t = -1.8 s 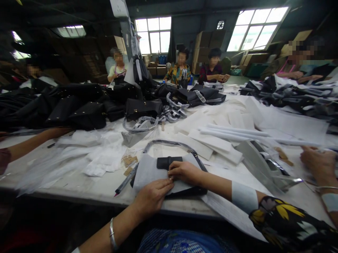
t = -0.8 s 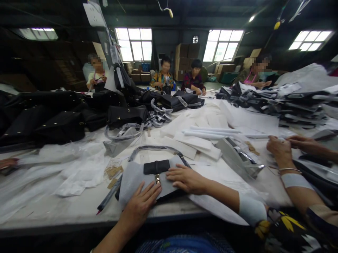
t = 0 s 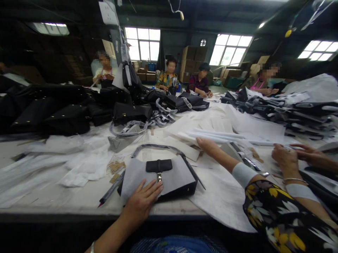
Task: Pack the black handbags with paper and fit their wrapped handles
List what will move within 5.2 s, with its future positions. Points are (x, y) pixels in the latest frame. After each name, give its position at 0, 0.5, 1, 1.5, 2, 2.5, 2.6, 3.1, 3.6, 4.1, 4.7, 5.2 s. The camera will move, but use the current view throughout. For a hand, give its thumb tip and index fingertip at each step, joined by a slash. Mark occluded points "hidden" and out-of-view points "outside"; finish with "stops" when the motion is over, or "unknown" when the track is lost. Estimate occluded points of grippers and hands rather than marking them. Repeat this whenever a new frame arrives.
white rectangular foam pad: (189, 141) (156, 178) (157, 179) (158, 179) (160, 178) (162, 174) (162, 174) (161, 174) (159, 179) (160, 178) (159, 179) (153, 176)
rolled white paper tube: hidden hidden hidden hidden (215, 137) (178, 213) (168, 216) (168, 193) (165, 193) hidden hidden (167, 191)
left hand: (153, 197)/(164, 187) (155, 198)/(164, 188) (155, 200)/(164, 191) (165, 197)/(165, 176) (160, 193)/(165, 178) (159, 187)/(166, 174) (160, 187)/(166, 174) (156, 196)/(164, 174) (154, 193)/(165, 179) (168, 192)/(176, 179) (169, 192)/(175, 180) (163, 193)/(171, 176)
right hand: (198, 144)/(198, 141) (168, 187)/(158, 179) (165, 196)/(157, 181) (170, 185)/(164, 179) (213, 139)/(210, 138) (194, 203)/(184, 198) (183, 209)/(175, 204) (164, 202)/(157, 197) (184, 189)/(176, 177) (189, 192)/(181, 187) (187, 206)/(188, 198) (182, 204)/(178, 191)

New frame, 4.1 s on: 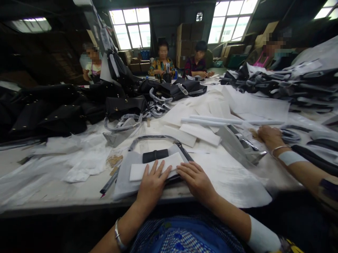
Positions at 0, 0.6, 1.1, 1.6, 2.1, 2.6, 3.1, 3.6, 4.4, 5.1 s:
black handbag with paper-wrapped flap: (154, 169) (153, 169) (149, 167) (148, 166) (145, 163) (145, 162) (146, 163) (149, 164) (143, 172) (143, 173)
white rectangular foam pad: (156, 167) (154, 168) (147, 166) (145, 163) (143, 161) (143, 160) (143, 161) (148, 161) (143, 173) (143, 173)
rolled white paper tube: hidden hidden (162, 178) (162, 173) (159, 168) (159, 168) hidden hidden hidden hidden
translucent wrapping strip: hidden hidden hidden (191, 161) (169, 202) (172, 198) (169, 200) (162, 193) (166, 148) (161, 149)
left hand: (164, 179)/(171, 167) (165, 179)/(170, 168) (158, 181)/(164, 164) (157, 174)/(161, 158) (156, 172)/(157, 156) (156, 172)/(157, 157) (157, 172)/(159, 157) (154, 174)/(162, 161) (149, 186)/(160, 175) (151, 185)/(160, 174)
right hand: (183, 177)/(175, 173) (181, 190)/(182, 183) (174, 189)/(170, 178) (186, 172)/(184, 169) (166, 206)/(164, 196) (160, 186)/(157, 174) (163, 186)/(167, 167) (166, 189)/(163, 187) (158, 142)/(160, 139) (160, 144)/(158, 143)

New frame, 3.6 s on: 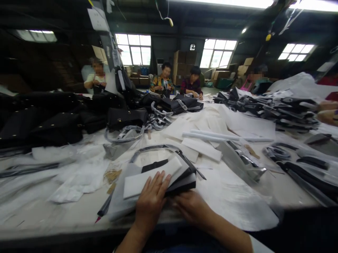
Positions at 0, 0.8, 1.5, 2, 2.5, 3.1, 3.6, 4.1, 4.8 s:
black handbag with paper-wrapped flap: (154, 180) (148, 190) stops
white rectangular foam pad: (153, 177) (148, 191) stops
translucent wrapping strip: (172, 214) (168, 162) (169, 163) (172, 191) (174, 195) (173, 190) (172, 187) (171, 186) (173, 189)
left hand: (160, 191)/(170, 177) (156, 206)/(167, 193) (158, 205)/(167, 192) (156, 204)/(165, 191) (160, 207)/(170, 194) (164, 213)/(171, 193) (169, 204)/(174, 195) stops
right hand: (176, 209)/(172, 207) (160, 156)/(162, 152) (168, 159)/(165, 158) (181, 205)/(169, 202) (183, 210)/(174, 202) (178, 200)/(175, 200) (177, 202)/(177, 202) (159, 176)/(160, 170) (186, 220)/(177, 201)

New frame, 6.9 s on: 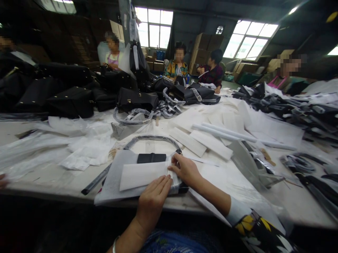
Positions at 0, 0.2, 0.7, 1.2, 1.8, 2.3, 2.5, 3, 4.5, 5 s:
piece of clear tape: hidden hidden hidden hidden (283, 187) (299, 185) (293, 189) (206, 203) hidden hidden
right hand: (169, 167)/(172, 164) (186, 164)/(187, 162) (262, 156)/(265, 165) unknown

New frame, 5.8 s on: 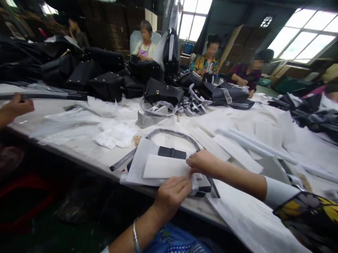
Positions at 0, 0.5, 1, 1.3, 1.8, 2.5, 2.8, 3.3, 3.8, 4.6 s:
black handbag with paper-wrapped flap: (166, 170) (166, 170) (166, 170) (166, 170) (166, 170) (171, 161) (173, 162) (170, 157) (170, 157) (171, 160)
white rectangular foam pad: (168, 169) (168, 169) (168, 169) (168, 169) (168, 169) (176, 161) (177, 163) (175, 157) stops
translucent wrapping strip: (193, 180) (193, 180) (193, 180) (193, 180) (193, 180) (196, 164) (199, 169) (195, 158) (196, 155) (197, 155)
left hand: (188, 189)/(193, 186) (187, 188)/(193, 183) (187, 189)/(194, 184) (187, 188)/(194, 185) (187, 188)/(195, 184) (155, 178)/(165, 168) (156, 179)/(165, 169) (154, 180)/(162, 167) (155, 176)/(161, 164) (157, 177)/(162, 164)
right hand: (189, 174)/(191, 167) (187, 175)/(187, 161) (187, 154)/(184, 147) (187, 173)/(181, 151) (189, 157)/(185, 153) (203, 182)/(194, 171) (187, 201)/(186, 195) (173, 192)/(175, 176) (207, 191)/(204, 181) (204, 195)/(200, 193)

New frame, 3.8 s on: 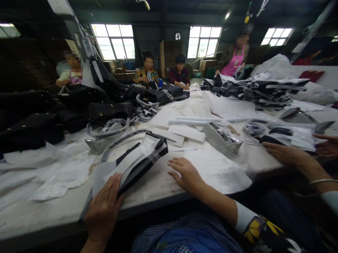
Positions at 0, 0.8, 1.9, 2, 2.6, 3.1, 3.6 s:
black handbag with paper-wrapped flap: (131, 164) (131, 167) (126, 157) (126, 157) (142, 166) (140, 174) (141, 175)
white rectangular foam pad: (132, 161) (132, 163) (124, 151) (124, 151) (141, 163) (141, 172) (142, 173)
translucent wrapping strip: (151, 150) (150, 150) (141, 140) (142, 138) (164, 157) (164, 164) (165, 172)
translucent wrapping strip: (178, 157) (177, 158) (131, 210) (132, 210) (133, 173) (134, 154) (129, 144)
left hand: (122, 190)/(119, 175) (123, 189)/(120, 175) (117, 180)/(109, 167) (116, 179)/(111, 166) (125, 192)/(133, 180) (126, 196)/(136, 187) (126, 197)/(137, 188)
right hand: (169, 172)/(166, 166) (167, 177)/(164, 177) (131, 199)/(126, 181) (133, 185)/(127, 177) (145, 204)/(135, 200) (132, 148)/(135, 146) (127, 142)/(129, 143)

